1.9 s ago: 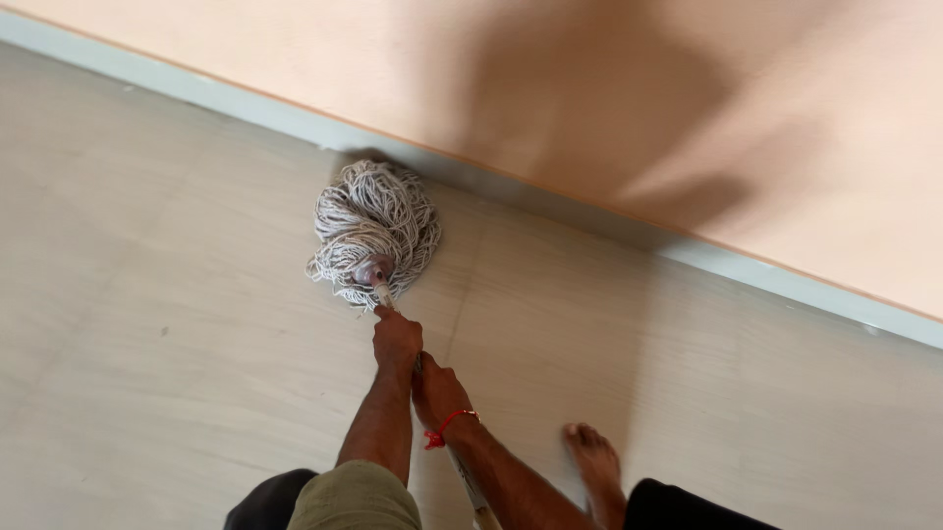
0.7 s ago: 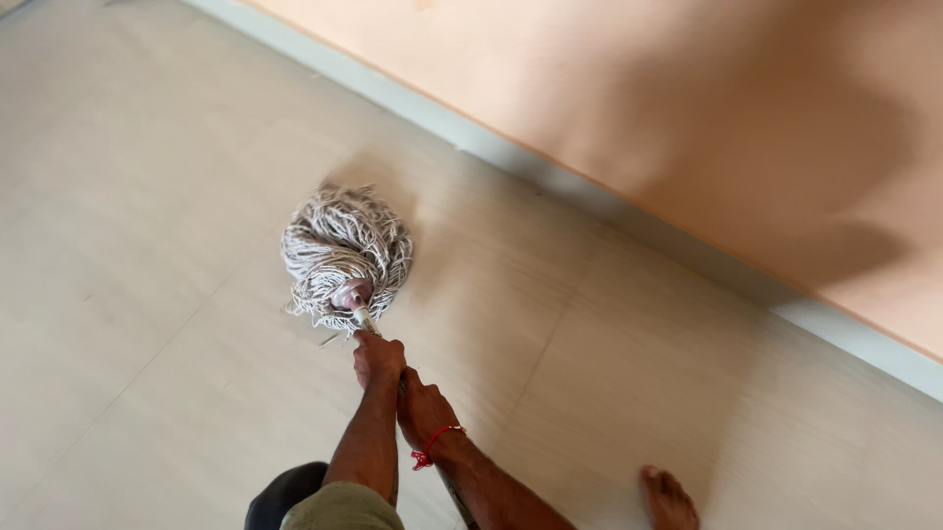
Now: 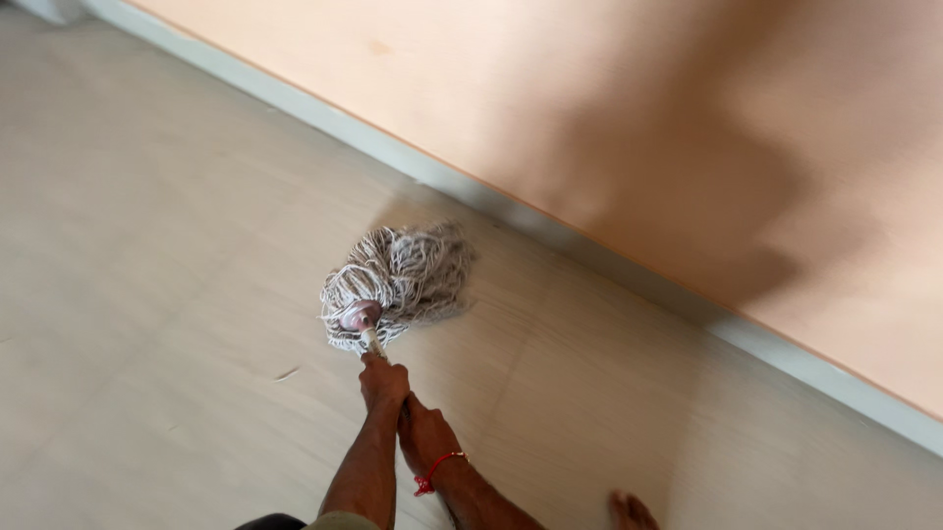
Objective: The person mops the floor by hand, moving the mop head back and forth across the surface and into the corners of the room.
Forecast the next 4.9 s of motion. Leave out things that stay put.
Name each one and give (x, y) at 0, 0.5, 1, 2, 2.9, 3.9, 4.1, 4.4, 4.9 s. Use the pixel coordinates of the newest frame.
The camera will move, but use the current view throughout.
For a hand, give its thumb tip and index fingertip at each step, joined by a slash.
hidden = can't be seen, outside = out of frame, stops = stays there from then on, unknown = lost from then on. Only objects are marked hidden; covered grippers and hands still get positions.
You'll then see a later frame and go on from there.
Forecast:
white string mop with long handle: (362, 314) (260, 360) (399, 317) (423, 301) (639, 365) (722, 380) (706, 365) (550, 329) (483, 328)
left hand: (394, 368)/(372, 361) (313, 405)/(291, 404) (428, 373)/(406, 364) (454, 355)/(433, 343) (636, 438)/(609, 408) (683, 475)/(661, 457) (661, 466)/(642, 451) (559, 447)/(543, 433) (504, 424)/(504, 421)
right hand: (397, 407)/(400, 404) (321, 451)/(327, 442) (427, 418)/(430, 410) (445, 406)/(454, 385) (633, 405)/(651, 405) (689, 433)/(718, 413) (675, 421)/(703, 399) (541, 390)/(558, 360) (489, 381)/(497, 353)

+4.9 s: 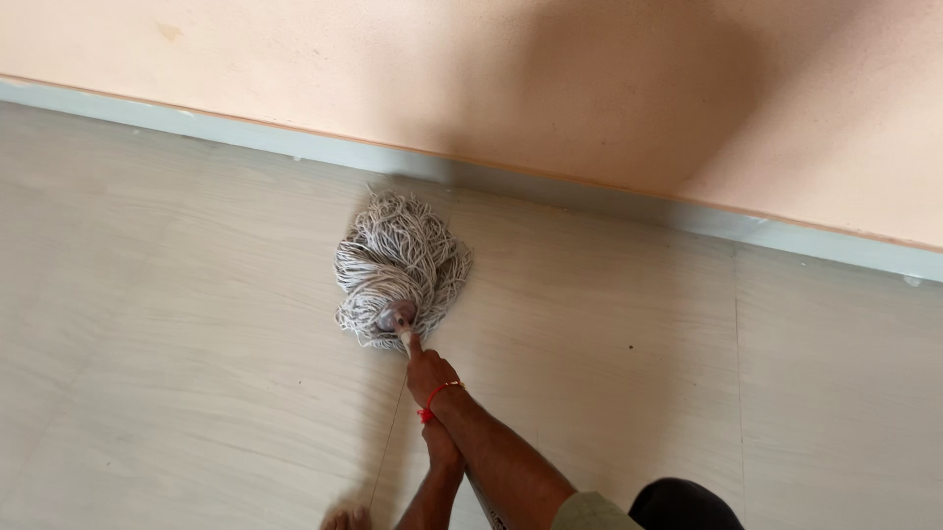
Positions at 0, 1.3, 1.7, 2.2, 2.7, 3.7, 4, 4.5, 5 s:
white string mop with long handle: (398, 314) (354, 258) (418, 293) (342, 344) (436, 307) (370, 326) (429, 314) (345, 360) (357, 348)
left hand: (441, 401)/(446, 397) (422, 333)/(416, 335) (476, 378)/(467, 376) (421, 428)/(415, 425) (493, 402)/(484, 397) (433, 407)/(440, 403) (483, 404)/(484, 399) (430, 435)/(424, 435) (438, 433)/(424, 438)
right hand: (413, 364)/(417, 334) (378, 310)/(376, 275) (436, 352)/(439, 317) (369, 407)/(361, 368) (453, 370)/(454, 332) (392, 386)/(390, 349) (445, 374)/(448, 337) (371, 416)/(368, 377) (383, 407)/(380, 369)

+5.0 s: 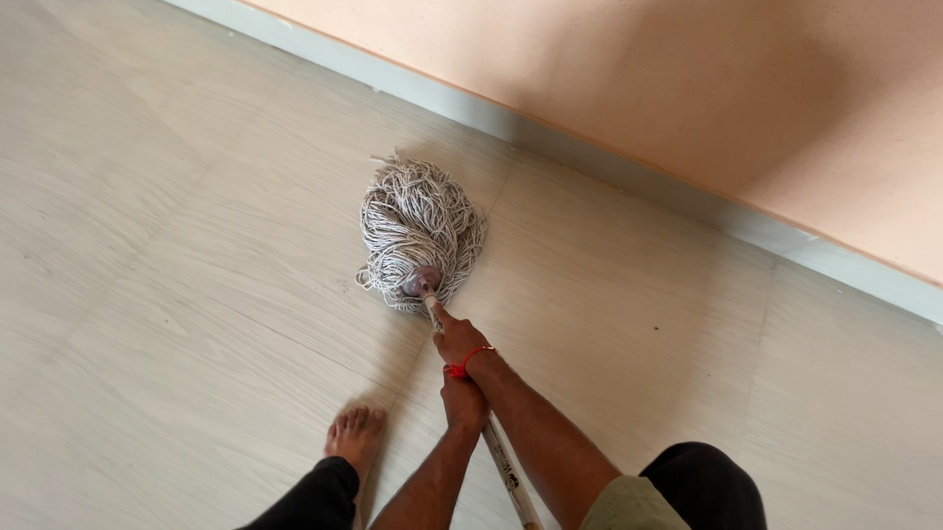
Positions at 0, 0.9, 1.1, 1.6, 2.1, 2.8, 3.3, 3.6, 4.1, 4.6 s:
white string mop with long handle: (423, 280) (383, 229) (368, 213) (358, 195) (373, 218) (376, 193) (407, 252) (389, 217) (403, 224) (420, 240)
left hand: (481, 372)/(466, 375) (428, 298)/(403, 287) (409, 276)/(389, 274) (409, 252)/(371, 242) (421, 282)/(384, 266) (421, 258)/(381, 243) (451, 315)/(409, 299) (430, 285)/(390, 268) (437, 299)/(401, 283) (440, 318)/(407, 292)
right hand: (437, 337)/(438, 304) (425, 308)/(438, 302) (419, 332)/(426, 306) (424, 302)/(427, 269) (436, 338)/(433, 305) (433, 315)/(434, 282) (465, 387)/(467, 348) (442, 348)/(444, 313) (449, 353)/(454, 315) (451, 372)/(457, 334)

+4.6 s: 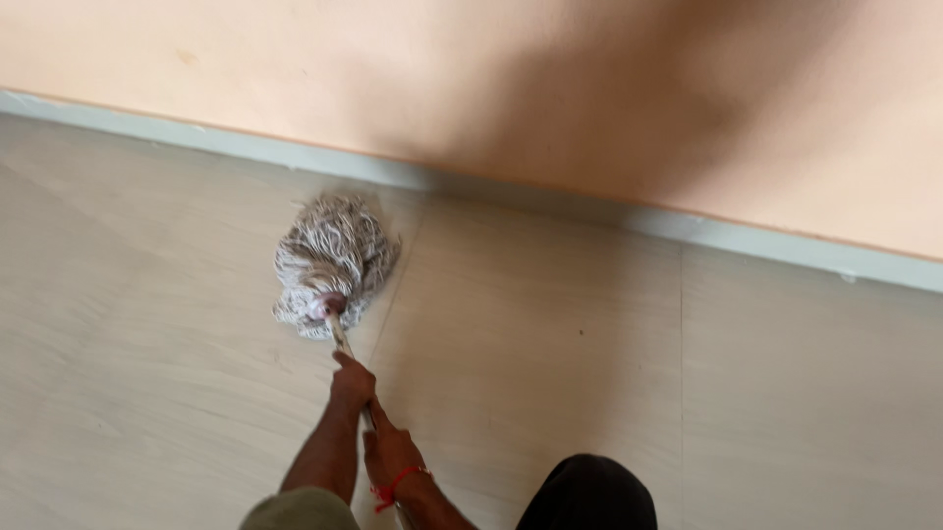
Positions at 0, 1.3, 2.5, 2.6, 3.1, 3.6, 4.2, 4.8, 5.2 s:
white string mop with long handle: (330, 305) (350, 261) (266, 273) (269, 275) (302, 277) (347, 276) (328, 285) (328, 299) (287, 308)
left hand: (372, 375)/(334, 355) (395, 327)/(360, 305) (321, 322)/(293, 315) (322, 326)/(292, 319) (353, 327)/(323, 323) (394, 336)/(362, 321) (380, 341)/(345, 332) (375, 355)/(346, 345) (339, 357)/(312, 351)
right hand: (369, 437)/(374, 395) (381, 395)/(393, 361) (326, 412)/(335, 378) (327, 413)/(339, 375) (348, 401)/(355, 366) (380, 409)/(386, 375) (368, 415)/(372, 383) (367, 430)/(372, 395) (331, 431)/(335, 395)

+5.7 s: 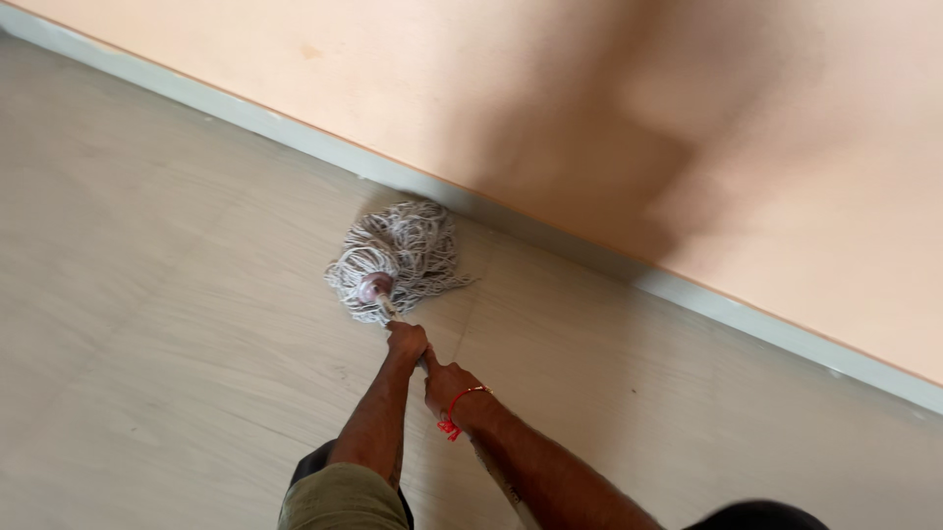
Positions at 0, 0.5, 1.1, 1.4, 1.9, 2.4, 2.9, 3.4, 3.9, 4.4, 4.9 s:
white string mop with long handle: (376, 286) (356, 275) (379, 270) (513, 265) (683, 337) (722, 343) (752, 331) (725, 345) (722, 335) (702, 336) (749, 353)
left hand: (413, 325)/(393, 328) (394, 328)/(375, 326) (410, 332)/(378, 323) (528, 334)/(497, 315) (671, 416)/(644, 377) (697, 419)/(673, 380) (717, 400)/(698, 359) (696, 418)/(677, 384) (689, 403)/(672, 370) (674, 407)/(656, 374) (710, 423)/(691, 380)
right hand: (428, 383)/(430, 343) (420, 396)/(415, 349) (433, 394)/(433, 351) (541, 395)/(547, 358) (679, 463)/(695, 438) (707, 463)/(724, 442) (728, 445)/(743, 427) (698, 465)/(719, 445) (688, 449)/(705, 432) (667, 447)/(687, 440) (733, 462)/(748, 444)

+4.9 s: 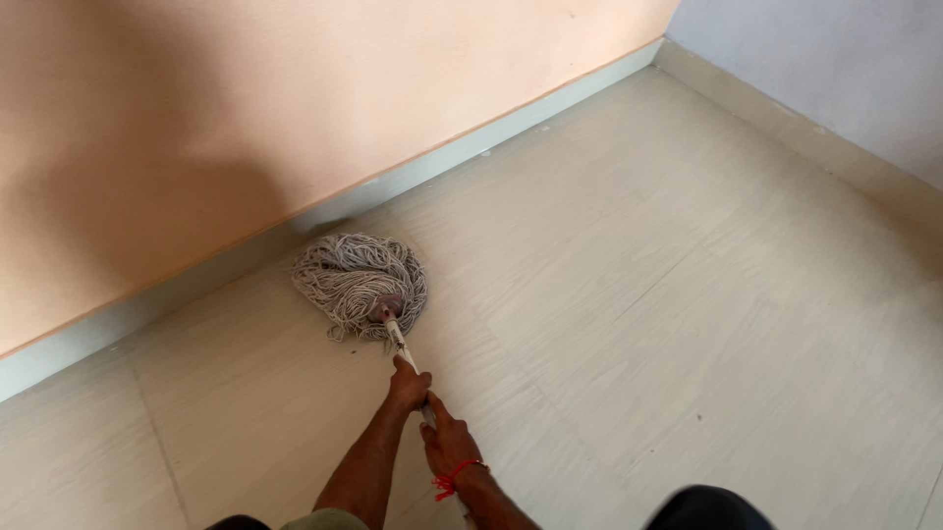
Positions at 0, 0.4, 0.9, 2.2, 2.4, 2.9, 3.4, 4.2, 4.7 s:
white string mop with long handle: (385, 308) (415, 289) (423, 272) (446, 253) (452, 249) (446, 250) (429, 208) (300, 261) (373, 231)
left hand: (428, 374)/(393, 355) (440, 354)/(408, 336) (453, 344)/(423, 322) (469, 330)/(443, 310) (473, 325)/(447, 304) (470, 325)/(446, 308) (448, 274)/(428, 264) (336, 326)/(311, 321) (398, 298)/(376, 286)
right hand: (425, 426)/(430, 391) (441, 399)/(443, 373) (449, 382)/(453, 354) (455, 367)/(465, 337) (458, 359)/(469, 329) (460, 360)/(471, 333) (444, 304)/(453, 283) (327, 382)/(342, 348) (387, 346)/(402, 317)

